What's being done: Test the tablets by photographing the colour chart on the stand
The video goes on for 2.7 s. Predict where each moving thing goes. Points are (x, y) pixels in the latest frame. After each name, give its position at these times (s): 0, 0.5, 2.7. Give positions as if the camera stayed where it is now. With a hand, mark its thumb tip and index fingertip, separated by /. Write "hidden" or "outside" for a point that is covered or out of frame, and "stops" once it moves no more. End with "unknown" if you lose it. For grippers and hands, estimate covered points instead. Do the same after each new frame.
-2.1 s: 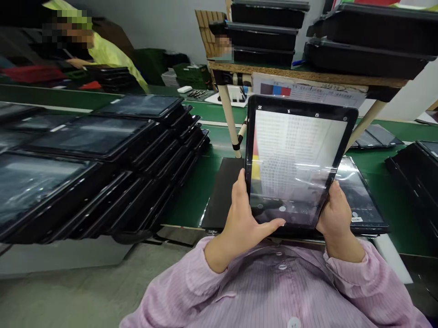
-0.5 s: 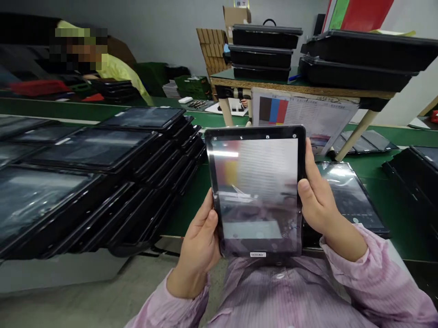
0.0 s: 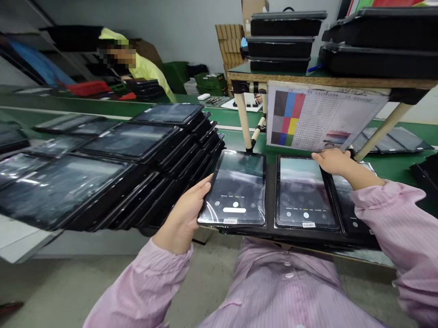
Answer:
black tablet: (236, 188) (244, 193) (239, 194)
black tablet: (303, 192) (303, 189) (305, 167)
left hand: (218, 182)/(219, 174) (259, 162)/(260, 157) (300, 224)/(252, 171)
right hand: (313, 153)/(318, 159) (319, 134)/(315, 144) (365, 153)/(322, 147)

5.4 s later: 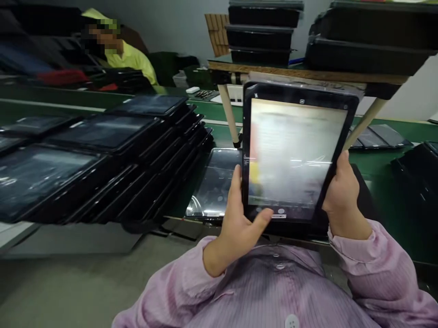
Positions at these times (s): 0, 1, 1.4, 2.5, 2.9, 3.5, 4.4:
black tablet: (296, 153) (296, 152) (295, 152) (290, 154) (299, 166) (348, 193) (335, 187)
left hand: (270, 207)/(239, 166) (284, 214)/(238, 167) (282, 213)/(235, 168) (279, 211)/(233, 167) (246, 183)/(242, 161) (328, 188)/(321, 176) (230, 174)/(233, 166)
right hand: (343, 148)/(311, 142) (341, 147)/(320, 157) (337, 148)/(318, 153) (341, 148)/(314, 148) (377, 158)/(360, 118) (381, 154)/(359, 154) unknown

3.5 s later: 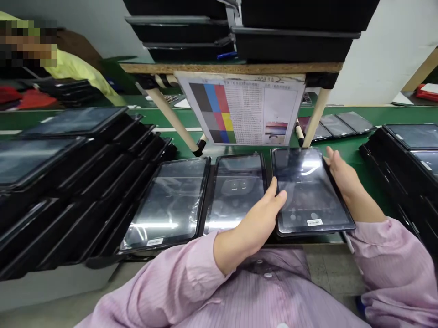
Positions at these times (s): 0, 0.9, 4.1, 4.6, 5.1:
black tablet: (170, 202) (170, 202) (367, 192) (379, 183) (372, 157)
black tablet: (235, 191) (235, 191) (422, 270) (407, 224) (390, 187)
black tablet: (309, 190) (288, 189) outside outside (405, 223)
flat black tray: (236, 208) (236, 208) (412, 278) (402, 233) (403, 193)
left hand: (280, 191)/(280, 176) (168, 193)/(180, 180) (378, 173)/(368, 181) (374, 177)/(374, 172) (262, 193)/(263, 190)

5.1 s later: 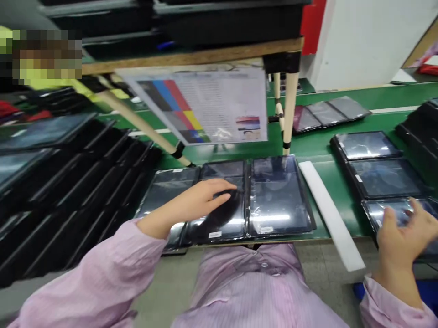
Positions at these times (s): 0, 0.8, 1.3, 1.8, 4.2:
white foam strip: (330, 213) (330, 213) (330, 213) (330, 213) (253, 187)
left hand: (233, 193)/(239, 189) (233, 162)/(234, 151) (203, 171)/(202, 168) (182, 187)/(189, 178) (148, 256)/(162, 238)

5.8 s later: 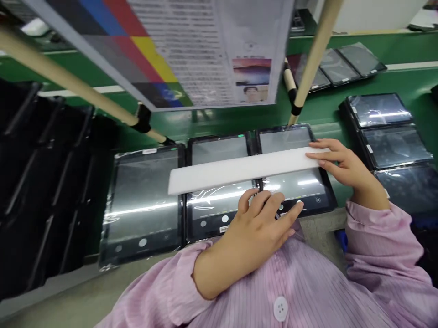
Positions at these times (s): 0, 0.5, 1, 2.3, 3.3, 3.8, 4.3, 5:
white foam strip: (246, 169) (257, 163) (352, 135) (330, 232) stops
black tablet: (144, 204) (144, 204) (144, 204) (144, 204) (191, 147) (203, 136) (166, 156) (146, 195)
left hand: (288, 223)/(296, 205) (219, 239)/(235, 226) (233, 236)/(243, 222) (111, 236)/(108, 215) (34, 264)/(55, 200) (200, 223)/(65, 188) (20, 250)/(63, 188) outside/(26, 213)
right hand: (317, 159)/(304, 154) (328, 172)/(319, 159) (374, 201)/(390, 191) (333, 219)/(322, 194) (226, 166)/(217, 159) (239, 156)/(218, 150) (217, 168)/(201, 115) (154, 140)/(168, 92)

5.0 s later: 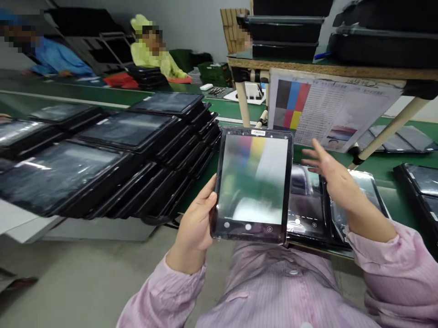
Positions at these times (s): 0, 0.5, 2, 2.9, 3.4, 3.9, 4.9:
black tablet: (253, 185) (268, 193) (237, 191) stops
black tablet: (306, 200) hidden (310, 204) (310, 165) (302, 171) (289, 186) (309, 200)
black tablet: (363, 200) (363, 200) (363, 200) (363, 200) (363, 200) (363, 200) (349, 211)
left hand: (220, 189)/(220, 173) (236, 198)/(234, 182) (264, 238)/(274, 218) (289, 214)/(249, 176) (253, 201)/(253, 181) (259, 199)/(251, 181) (298, 223)/(300, 206)
right hand: (318, 158)/(307, 139) (318, 146)/(312, 168) (369, 142)/(362, 140) (373, 147)/(334, 150) (363, 149)/(330, 147) unknown

